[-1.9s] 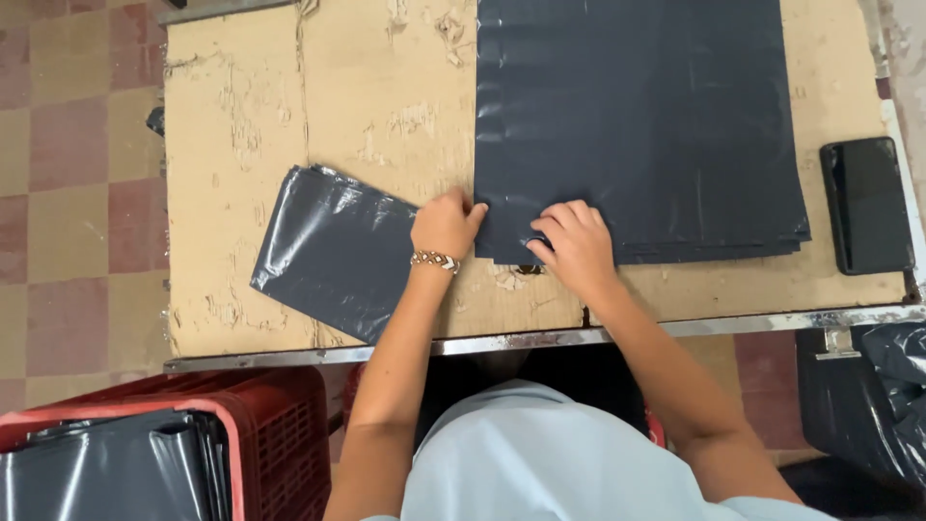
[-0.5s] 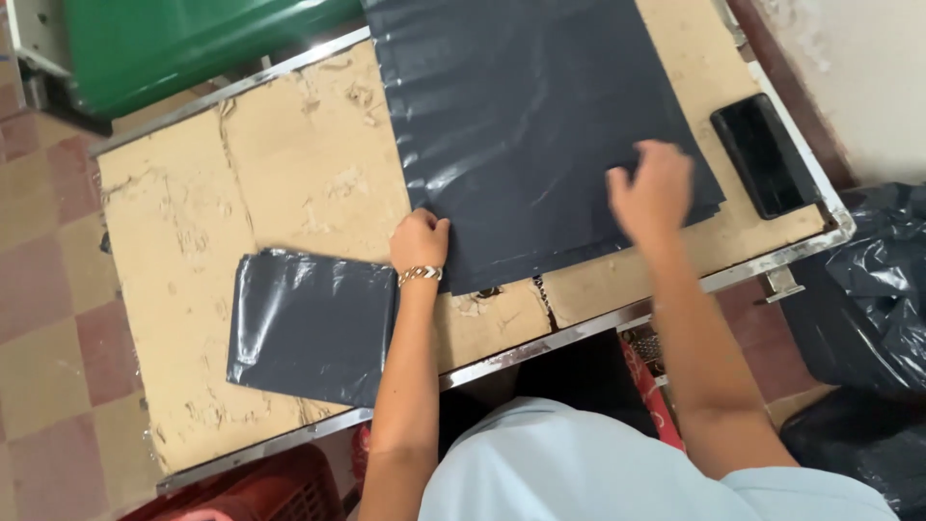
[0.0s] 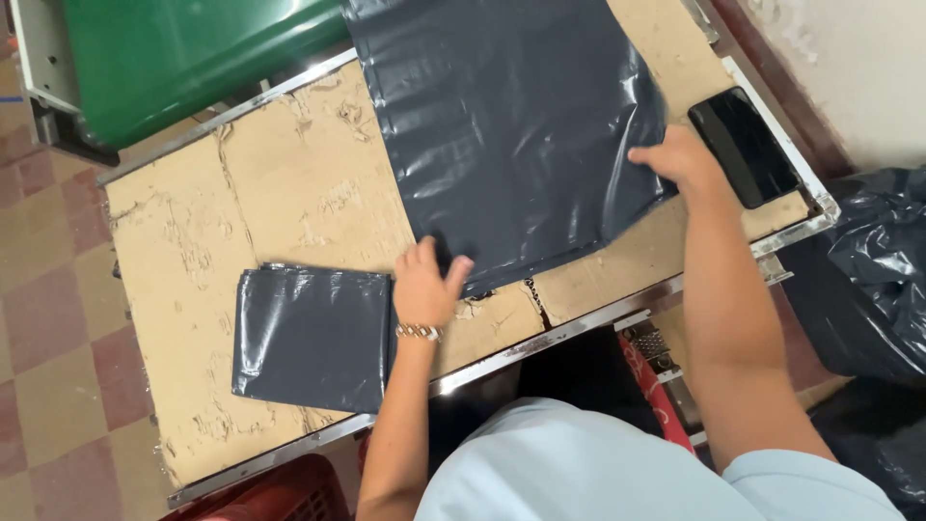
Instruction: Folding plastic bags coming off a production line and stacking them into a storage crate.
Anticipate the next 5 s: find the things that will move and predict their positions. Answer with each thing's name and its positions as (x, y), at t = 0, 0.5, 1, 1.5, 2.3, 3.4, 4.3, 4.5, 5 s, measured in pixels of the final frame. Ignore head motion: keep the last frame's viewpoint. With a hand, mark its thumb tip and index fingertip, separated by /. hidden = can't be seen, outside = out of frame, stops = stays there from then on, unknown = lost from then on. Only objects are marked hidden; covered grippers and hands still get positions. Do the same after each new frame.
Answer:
black plastic bag bundle: (506, 137) (544, 166) (552, 273) (511, 168) (507, 151) (500, 167) (517, 204) (526, 198) (603, 211)
left hand: (468, 259)/(431, 240) (435, 350)/(447, 331) (439, 480)/(430, 444) (372, 86)/(347, 74) (437, 300)/(429, 316) (452, 164)/(448, 160) (433, 235)/(395, 230) (467, 315)/(462, 306) (543, 137)/(549, 208)
right hand: (620, 160)/(643, 148) (762, 204)/(748, 152) (892, 259)/(873, 230) (561, 18)/(572, 8) (645, 211)/(648, 208) (546, 41)/(547, 14) (654, 227)/(623, 206) (546, 291)/(522, 232) (614, 300)/(607, 300)

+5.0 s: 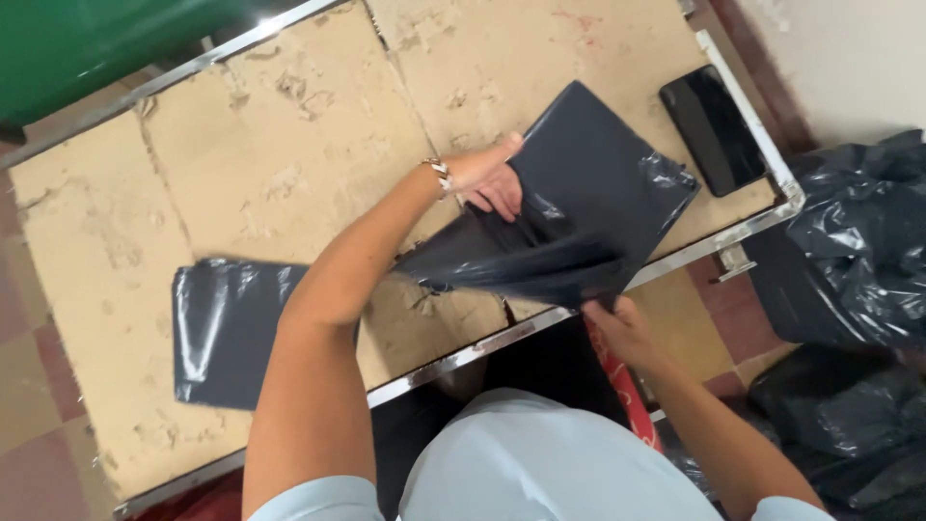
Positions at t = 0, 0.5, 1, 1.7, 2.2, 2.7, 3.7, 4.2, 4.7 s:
black plastic bag bundle: (579, 210) (593, 194) (546, 247) (269, 339) (238, 382) outside outside outside hidden
folded black plastic bag bundle: (236, 333) (236, 333) (236, 333) (236, 333) (220, 392) outside outside hidden hidden
left hand: (515, 131)/(522, 206) (526, 164)/(496, 150) (432, 362)/(408, 331) (212, 321)/(178, 329) (160, 380)/(78, 394) outside outside outside (148, 267)/(183, 262)
right hand: (590, 302)/(582, 301) (635, 239)/(605, 252) (576, 246)/(590, 216) (312, 362)/(318, 342) (285, 357)/(255, 316) outside outside outside (383, 158)/(377, 145)

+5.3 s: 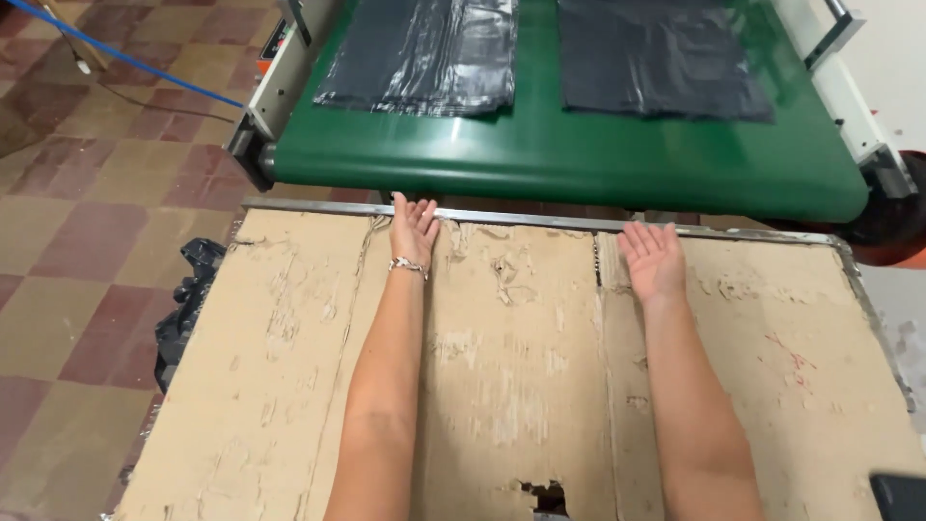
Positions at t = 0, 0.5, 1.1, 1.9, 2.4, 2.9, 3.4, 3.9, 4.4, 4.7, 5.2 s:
black plastic bag bundle: (422, 51) (405, 134) outside (379, 375) (376, 390) (391, 387) (392, 384) (397, 456) (392, 472) (390, 471) (414, 468)
black plastic bag bundle: (658, 55) (681, 142) (692, 463) stops
left hand: (396, 190)/(414, 202) (365, 229)/(370, 251) outside (261, 469)/(219, 478) outside (404, 423)/(385, 380) (340, 365)/(343, 350) (260, 382)/(273, 379) (392, 433)/(366, 387) outside/(285, 505) outside
right hand: (673, 222)/(653, 228) (687, 262)/(703, 275) outside (491, 348)/(505, 344) (524, 460)/(538, 439) (465, 271)/(469, 236) (448, 261)/(450, 244) (494, 491)/(483, 480) (357, 445)/(373, 395) (434, 418)/(453, 369) outside

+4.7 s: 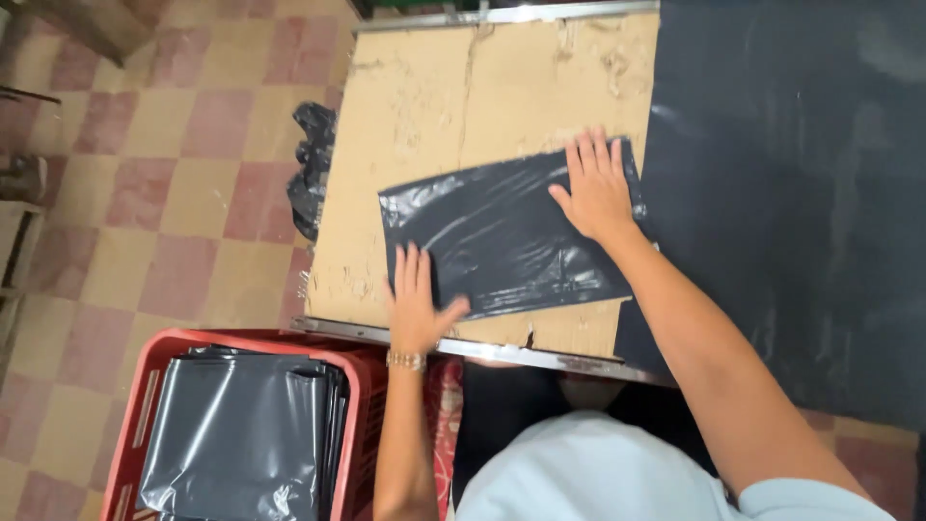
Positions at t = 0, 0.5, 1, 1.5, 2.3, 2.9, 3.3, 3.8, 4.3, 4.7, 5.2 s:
black plastic bag bundle: (509, 232) (526, 229) (587, 251) (577, 259) (459, 233) stops
black plastic bag bundle: (796, 195) (796, 195) (796, 195) (796, 195) (788, 246) (765, 223) (825, 212) (835, 266) (861, 287) (794, 270) (850, 319)
left hand: (472, 295)/(431, 249) (487, 324)/(482, 328) (487, 229)/(505, 257) (512, 249)/(490, 247) (796, 383)/(833, 360) (817, 406)/(814, 384) (731, 383)/(706, 339) (651, 315)/(676, 299) outside (682, 353)/(696, 350) (677, 388)/(679, 399)
right hand: (545, 192)/(563, 146) (499, 335)/(490, 292) (642, 313)/(629, 317) (707, 319)/(706, 301) outside outside outside outside (713, 289)/(736, 266) (814, 394)/(827, 369) outside

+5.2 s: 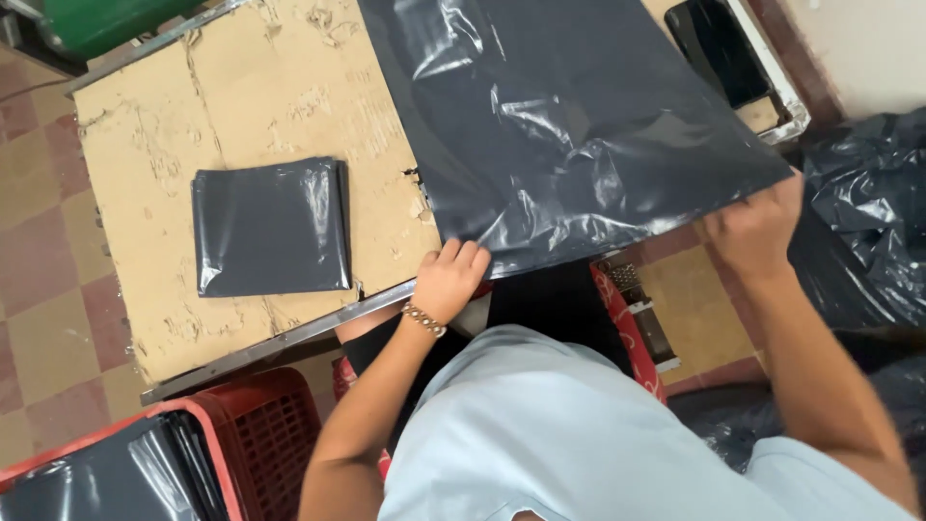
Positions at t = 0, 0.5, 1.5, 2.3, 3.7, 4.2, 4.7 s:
black plastic bag bundle: (557, 130) (530, 148) (505, 45) (506, 93) (594, 94) (603, 96) (257, 174)
left hand: (471, 253)/(475, 261) (478, 416)/(427, 394) outside (368, 63)/(380, 73) (529, 77)/(510, 74) (557, 57)/(539, 41) (180, 188)/(154, 206)
right hand: (719, 175)/(723, 184) (842, 252)/(858, 243) outside (610, 102)/(591, 110) (631, 144)/(601, 153) (631, 175)/(645, 178) (349, 193)/(355, 168)

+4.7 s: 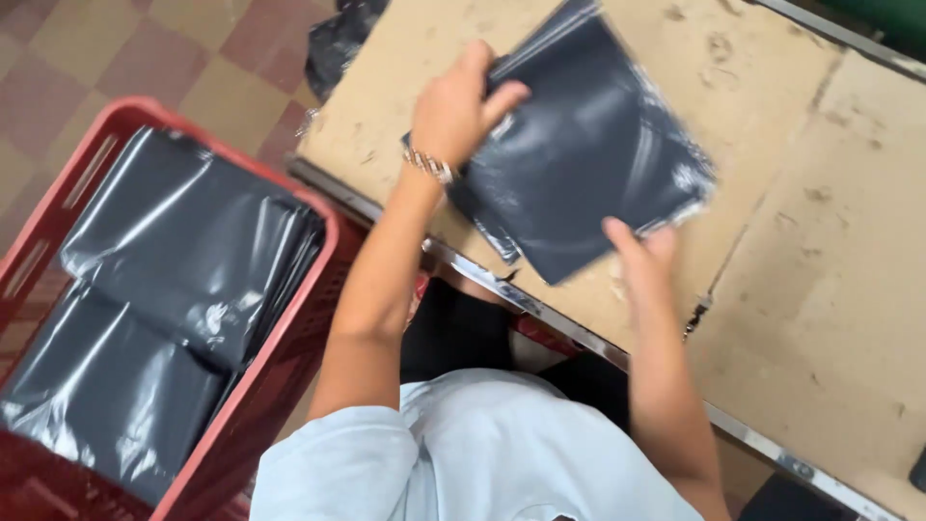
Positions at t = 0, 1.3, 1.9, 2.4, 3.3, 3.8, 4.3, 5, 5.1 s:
black plastic bag bundle: (485, 210) (30, 418) (105, 404) hidden hidden hidden hidden hidden hidden
black plastic bag bundle: (586, 145) (45, 400) (114, 396) (136, 386) hidden hidden hidden hidden hidden
left hand: (526, 90)/(488, 75) outside (73, 318)/(64, 325) (65, 320)/(62, 324) (618, 150)/(608, 148) outside outside (531, 60)/(518, 51) (498, 126)/(496, 118)
right hand: (610, 221)/(628, 203) (93, 408)/(25, 348) (160, 493)/(118, 484) (207, 483)/(151, 460) (775, 210)/(765, 201) (914, 129)/(889, 126) outside/(900, 50) (708, 316)/(721, 303) (647, 259)/(715, 217)

